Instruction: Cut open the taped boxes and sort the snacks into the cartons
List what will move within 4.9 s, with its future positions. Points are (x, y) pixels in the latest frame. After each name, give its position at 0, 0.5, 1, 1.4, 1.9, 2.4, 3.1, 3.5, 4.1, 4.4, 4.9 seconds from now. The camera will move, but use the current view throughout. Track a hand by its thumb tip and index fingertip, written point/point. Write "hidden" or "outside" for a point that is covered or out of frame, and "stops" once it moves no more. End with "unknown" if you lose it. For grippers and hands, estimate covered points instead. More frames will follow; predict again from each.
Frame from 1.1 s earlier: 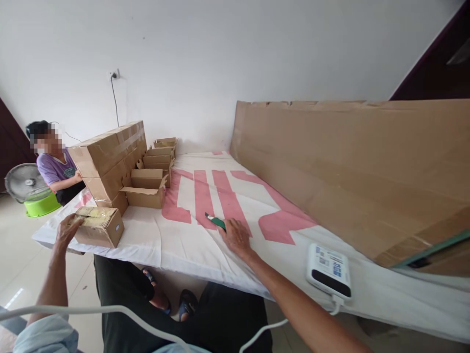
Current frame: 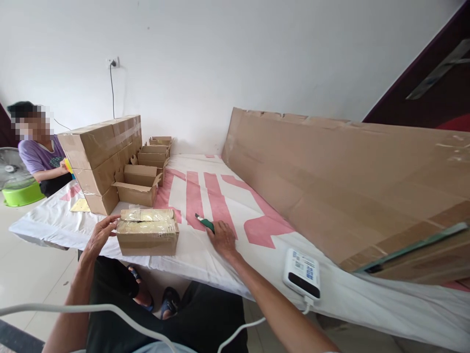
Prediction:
small taped cardboard box: (148, 231) (153, 232) (156, 233) (155, 235) (151, 244) (151, 251) (152, 257) stops
left hand: (119, 220)/(121, 216) (125, 223)/(125, 219) (132, 208)/(133, 211) (141, 212)/(138, 216) (140, 225)/(140, 227) (140, 231)/(144, 235) (140, 243)/(141, 249) (142, 243)/(143, 249) (142, 246)/(142, 250) (142, 241)/(142, 247) (144, 236)/(141, 242)
right hand: (208, 227)/(210, 228) (209, 227)/(210, 229) (207, 226)/(208, 227) (161, 218)/(160, 209) (158, 238)/(161, 221) (160, 247)/(162, 226) (162, 258)/(163, 238) (162, 257)/(163, 237) (161, 257)/(162, 235) stops

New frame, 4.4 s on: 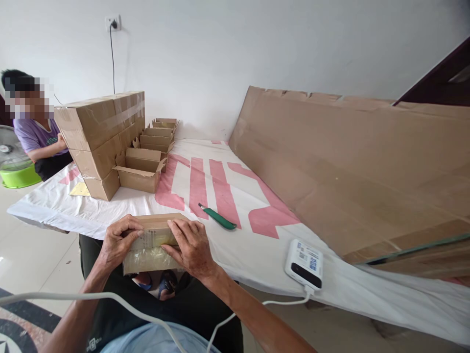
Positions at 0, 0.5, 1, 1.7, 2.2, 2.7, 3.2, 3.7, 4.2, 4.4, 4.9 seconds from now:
small taped cardboard box: (156, 244) (155, 242) (154, 242) (154, 241) (154, 242) (154, 238) (153, 232) (155, 227) (156, 223) stops
left hand: (144, 229)/(143, 235) (146, 223)/(142, 230) (145, 224)/(140, 226) (143, 225)/(148, 228) (139, 231)/(143, 210) (138, 223)/(145, 220) (135, 211)/(137, 207) (126, 226)/(127, 219) (128, 221)/(127, 216) (129, 222)/(129, 218) (138, 220)/(143, 214)
right hand: (162, 243)/(164, 220) (161, 242)/(164, 221) (160, 240)/(165, 220) (160, 238)/(164, 218) (160, 237)/(163, 216) (158, 234)/(163, 213) (158, 226)/(161, 208) (158, 224)/(158, 206) (157, 214)/(155, 210) stops

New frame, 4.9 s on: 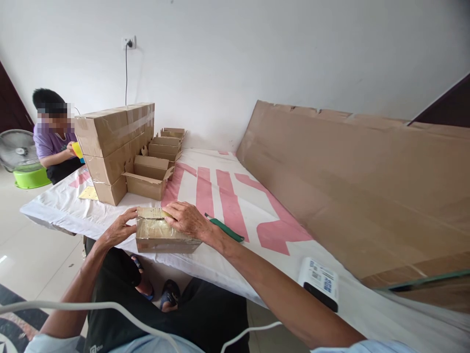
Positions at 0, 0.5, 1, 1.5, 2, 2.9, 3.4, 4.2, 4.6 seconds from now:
green utility knife: (226, 229) (221, 224) (224, 222) (181, 213) (164, 218) (189, 218) (202, 217) (179, 224) (165, 224)
left hand: (146, 225)/(150, 220) (146, 222)/(148, 216) (145, 226)/(149, 218) (144, 234)/(150, 221) (143, 237)/(150, 222) (143, 233)/(149, 222) (143, 233)/(150, 220) (144, 237)/(152, 224) (144, 238)/(153, 224)
right hand: (166, 217)/(163, 215) (220, 218)/(221, 216) (229, 227)/(227, 229) (184, 216)/(185, 220) (169, 221)/(169, 224) unknown

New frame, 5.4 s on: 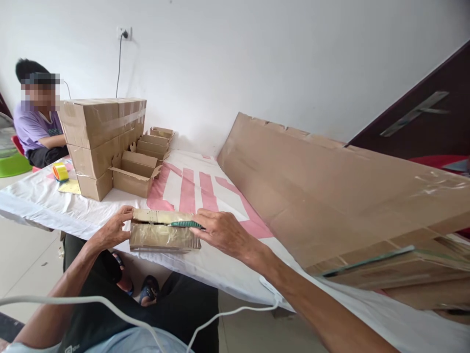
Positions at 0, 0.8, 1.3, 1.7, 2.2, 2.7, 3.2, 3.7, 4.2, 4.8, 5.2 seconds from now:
green utility knife: (186, 225) (224, 204) (209, 226) (215, 236) stops
left hand: (133, 235)/(145, 223) (140, 239)/(143, 213) (144, 247)/(138, 204) (134, 247)/(137, 205) (133, 241)/(138, 206) (132, 252)/(141, 223) (141, 248)/(145, 230) (138, 236)/(141, 236) (138, 229)/(140, 234) (138, 222)/(133, 237) (131, 227)/(134, 226)
right hand: (194, 224)/(197, 230) (223, 209)/(218, 207) (204, 226)/(200, 221) (178, 246)/(186, 214) (173, 254)/(167, 211) (172, 249)/(168, 218) (169, 239)/(165, 239) (161, 234)/(160, 237) (163, 228)/(165, 239) (150, 228)/(150, 233) (147, 225)/(148, 234)

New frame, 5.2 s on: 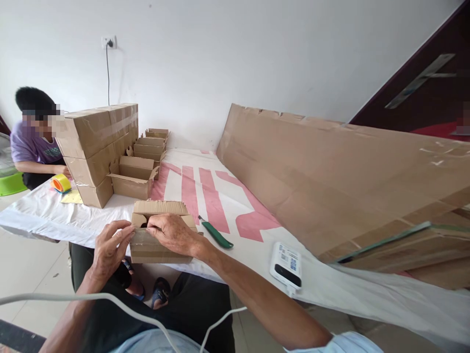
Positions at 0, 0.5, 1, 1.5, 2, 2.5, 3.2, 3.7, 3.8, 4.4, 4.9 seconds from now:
left hand: (131, 232)/(134, 231) (135, 231)/(137, 234) (133, 212)/(131, 210) (145, 215)/(142, 209) (149, 207)/(151, 205) (151, 205)/(153, 207) (149, 203)/(146, 203) (144, 200)/(139, 200) (143, 200)/(138, 199) (140, 199)/(135, 198) (139, 201)/(134, 199)
right hand: (148, 228)/(150, 237) (147, 231)/(148, 237) (146, 242)/(150, 247) (165, 210)/(163, 203) (167, 207)/(167, 211) (169, 206)/(168, 209) (177, 209)/(177, 207) (174, 200)/(174, 201) (174, 198)/(173, 200) (180, 192)/(174, 196) (176, 195)/(174, 196)

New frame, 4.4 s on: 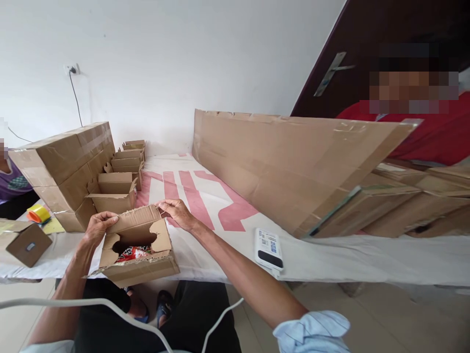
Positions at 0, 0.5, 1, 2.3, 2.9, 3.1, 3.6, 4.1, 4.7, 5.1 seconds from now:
small taped cardboard box: (138, 249) (137, 250) (137, 251) (143, 254) (143, 254) (144, 251) (143, 257) stops
left hand: (120, 218)/(117, 218) (121, 221)/(116, 220) (121, 220)/(117, 221) (127, 225)/(126, 228) (127, 222)/(128, 223) (124, 221)/(124, 214) (129, 254)/(130, 240) (116, 243)/(125, 236) (115, 273)/(114, 250) (121, 275)/(117, 250)
right hand: (156, 205)/(154, 208) (155, 208)/(154, 209) (154, 211)/(156, 212) (145, 225)/(144, 228) (140, 222)/(139, 223) (148, 214)/(144, 210) (148, 230)/(146, 217) (163, 236)/(148, 223) (185, 238)/(178, 231) (154, 250)/(157, 251)

